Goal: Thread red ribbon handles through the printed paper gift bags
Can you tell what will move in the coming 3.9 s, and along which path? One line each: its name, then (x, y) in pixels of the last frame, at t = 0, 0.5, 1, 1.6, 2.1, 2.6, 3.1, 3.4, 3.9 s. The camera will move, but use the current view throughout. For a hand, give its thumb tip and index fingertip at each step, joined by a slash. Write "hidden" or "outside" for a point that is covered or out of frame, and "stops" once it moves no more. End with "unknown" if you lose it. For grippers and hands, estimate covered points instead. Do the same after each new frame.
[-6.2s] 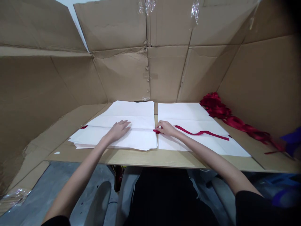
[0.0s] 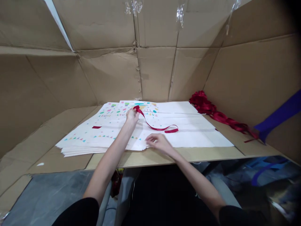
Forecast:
printed birthday gift bag: (135, 124) (142, 124) stops
red satin ribbon: (154, 128) (161, 127) (166, 136) (165, 141) (161, 142) (161, 146) stops
thin threading rod: hidden (194, 118) (190, 121) (189, 125) (188, 126) (188, 126) (188, 129) (192, 131) (186, 123)
left hand: (137, 110)/(133, 107) (147, 118)/(145, 113) (146, 119)/(144, 115) (146, 119)/(144, 115) (146, 119)/(144, 115) (146, 119)/(144, 116) (153, 116)/(149, 114) (153, 115)/(150, 113) (154, 117)/(153, 117)
right hand: (149, 141)/(147, 140) (178, 126)/(176, 126) (184, 135)/(182, 133) (183, 142)/(173, 136) (176, 143)/(169, 140) (176, 147)/(168, 147) (163, 124)/(160, 121) (163, 120)/(161, 121) (165, 118)/(163, 119)

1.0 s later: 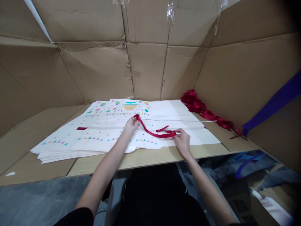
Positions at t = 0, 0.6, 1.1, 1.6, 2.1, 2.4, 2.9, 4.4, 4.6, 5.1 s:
printed birthday gift bag: (133, 123) (133, 123) (133, 123) (133, 123) (133, 123) (133, 123) (133, 123) (125, 124) (110, 125) (107, 125)
red satin ribbon: (158, 135) (156, 141) (152, 141) (151, 146) (151, 146) (150, 146) (151, 146) (165, 130) (162, 138) (158, 140)
thin threading rod: (181, 120) (179, 123) (178, 125) (178, 125) (179, 127) (182, 130) (177, 122) (234, 119) (221, 120) (197, 122)
left hand: (137, 119)/(135, 114) (137, 118)/(135, 114) (137, 118)/(135, 114) (137, 118)/(135, 115) (144, 115)/(140, 113) (144, 114)/(141, 112) (145, 116)/(144, 117) (154, 136)/(152, 129) (146, 136)/(145, 129) (139, 134)/(141, 128)
right hand: (175, 134)/(173, 132) (173, 141)/(164, 135) (167, 142)/(160, 139) (166, 146)/(159, 147) (154, 124)/(151, 120) (154, 119)/(152, 120) (156, 117)/(154, 118) (163, 118)/(163, 119) (160, 130)/(158, 130) (153, 132)/(152, 132)

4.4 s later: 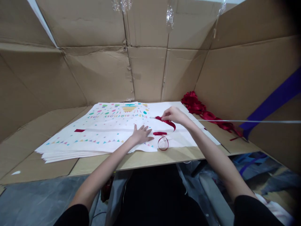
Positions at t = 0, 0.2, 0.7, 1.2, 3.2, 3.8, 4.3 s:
printed birthday gift bag: (126, 126) (111, 127) (108, 126) stops
red satin ribbon: (165, 132) (161, 139) (158, 142) (156, 142) stops
thin threading rod: (230, 121) (219, 122) (195, 124) (182, 129) (181, 138) stops
left hand: (154, 138)/(152, 130) (146, 137)/(145, 130) (139, 135)/(141, 129) (140, 136)/(142, 129) (140, 137)/(142, 131) (140, 136)/(143, 130) (63, 130)/(60, 129)
right hand: (163, 120)/(162, 120) (159, 131)/(158, 132) (153, 134)/(152, 134) (145, 132)/(144, 131) (154, 122)/(151, 120) (152, 131)/(153, 129) (153, 130)/(154, 129)

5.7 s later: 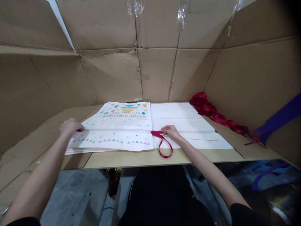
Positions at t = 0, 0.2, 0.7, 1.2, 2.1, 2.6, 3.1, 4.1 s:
red satin ribbon: (163, 141) (164, 141) (164, 141) (164, 141) (164, 140) (166, 134) (162, 135) (160, 135)
thin threading rod: (195, 139) (195, 139) (192, 137) (192, 137) (185, 133) hidden hidden hidden
left hand: (88, 125)/(81, 125) (125, 127)/(124, 123) (152, 139)/(153, 132) (157, 140)/(159, 134) unknown
right hand: (161, 131)/(161, 130) (162, 129)/(162, 127) (178, 138)/(175, 138) (177, 138)/(175, 139) (161, 134)/(159, 135) (175, 135)/(173, 136) (170, 135)/(168, 136) (164, 132)/(161, 131)

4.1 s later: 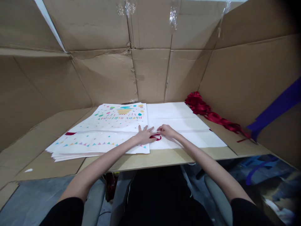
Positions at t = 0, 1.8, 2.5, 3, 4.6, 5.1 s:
red satin ribbon: (157, 136) (155, 135) (155, 135) (152, 133) (158, 130) (157, 129)
left hand: (157, 139)/(159, 133) (75, 131)/(78, 129) (88, 139)/(90, 132) (89, 140)/(91, 132) (73, 125)/(75, 123) unknown
right hand: (160, 133)/(157, 132) (170, 130)/(169, 132) (168, 132)/(169, 130) (151, 129)/(153, 129) (157, 127)/(158, 123) (160, 127)/(162, 124)

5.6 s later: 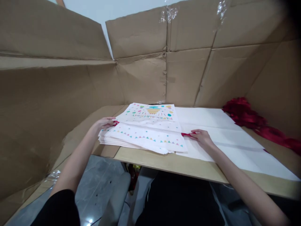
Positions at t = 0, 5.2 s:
printed birthday gift bag: (150, 127) (168, 129)
red satin ribbon: (187, 135) (212, 134)
left hand: (116, 123)/(116, 118) (132, 129)/(133, 126)
right hand: (190, 134)/(192, 131) (208, 136)/(214, 137)

